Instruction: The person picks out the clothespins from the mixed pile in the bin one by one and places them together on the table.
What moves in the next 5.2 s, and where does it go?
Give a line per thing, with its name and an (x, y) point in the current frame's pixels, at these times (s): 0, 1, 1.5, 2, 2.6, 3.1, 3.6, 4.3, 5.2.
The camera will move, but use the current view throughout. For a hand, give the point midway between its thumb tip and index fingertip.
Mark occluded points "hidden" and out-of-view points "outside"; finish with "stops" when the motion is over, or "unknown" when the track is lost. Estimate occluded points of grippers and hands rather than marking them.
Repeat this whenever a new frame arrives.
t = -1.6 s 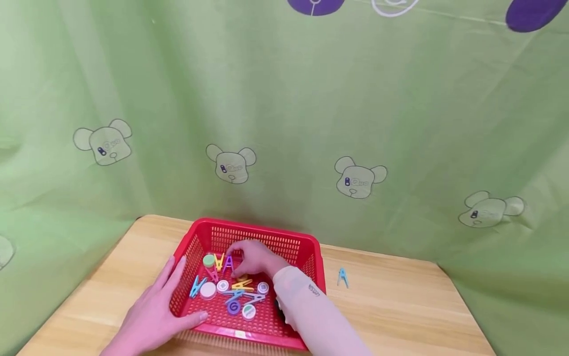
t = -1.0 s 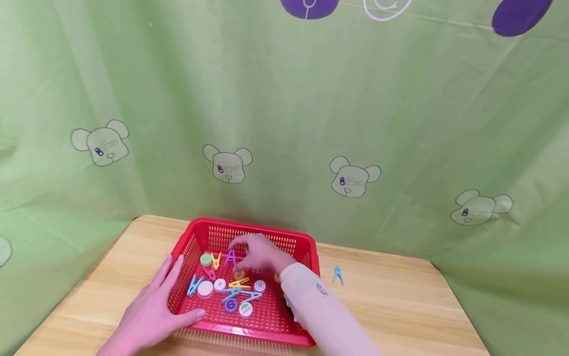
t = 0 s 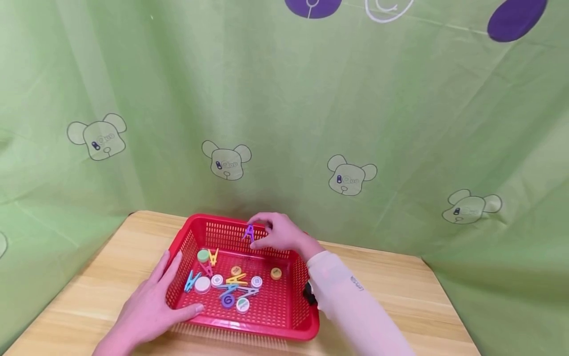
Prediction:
purple clothespin: (250, 233) (291, 236) (309, 241) (321, 248) (340, 259) (347, 267) (347, 272) stops
right hand: (264, 234) (305, 237) (324, 243) (336, 248) (354, 261) (360, 269) stops

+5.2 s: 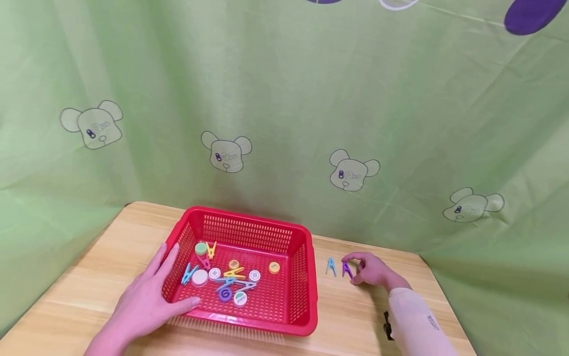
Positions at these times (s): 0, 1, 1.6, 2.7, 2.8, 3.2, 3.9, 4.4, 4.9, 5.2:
right hand: (360, 269) (350, 254) (335, 241) (290, 225) (286, 225) (273, 226) (245, 233) (232, 237) (232, 244) (231, 247)

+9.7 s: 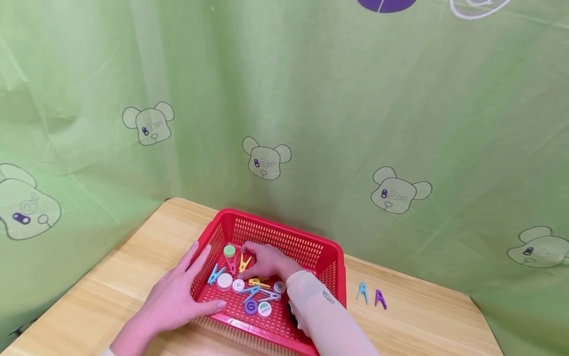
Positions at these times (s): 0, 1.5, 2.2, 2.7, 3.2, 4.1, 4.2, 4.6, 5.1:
yellow clothespin: (244, 263) (268, 258) (279, 247) (296, 243) (320, 251) (348, 260) (350, 260) (363, 267) (376, 281)
right hand: (254, 264) (277, 259) (290, 248) (306, 245) (331, 252) (358, 261) (360, 262) (373, 269) (386, 281)

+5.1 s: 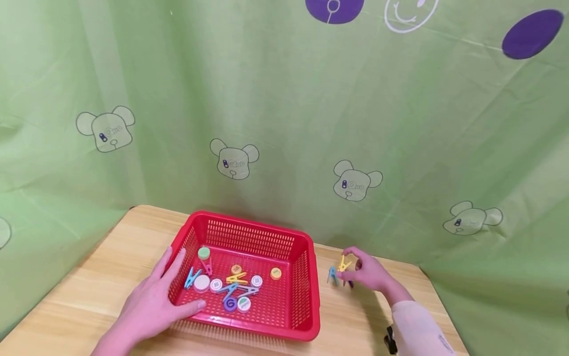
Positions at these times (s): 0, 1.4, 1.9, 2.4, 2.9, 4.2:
yellow clothespin: (343, 264) (367, 281) (365, 281) (365, 281) (363, 280) (363, 278)
right hand: (352, 262) (375, 281) (375, 279) (380, 279) (381, 283) (376, 287)

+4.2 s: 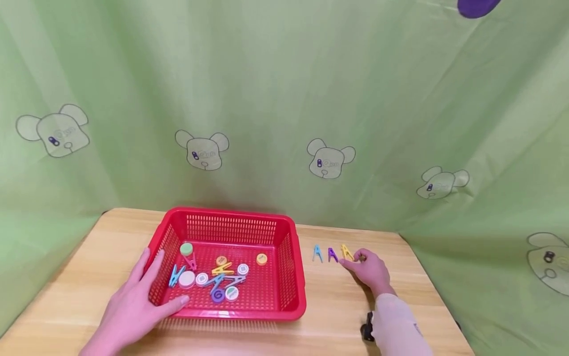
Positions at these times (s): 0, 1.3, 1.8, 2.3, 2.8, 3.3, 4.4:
right hand: (360, 260) (353, 238) (333, 228) (309, 224) (287, 213) (266, 216) (237, 247)

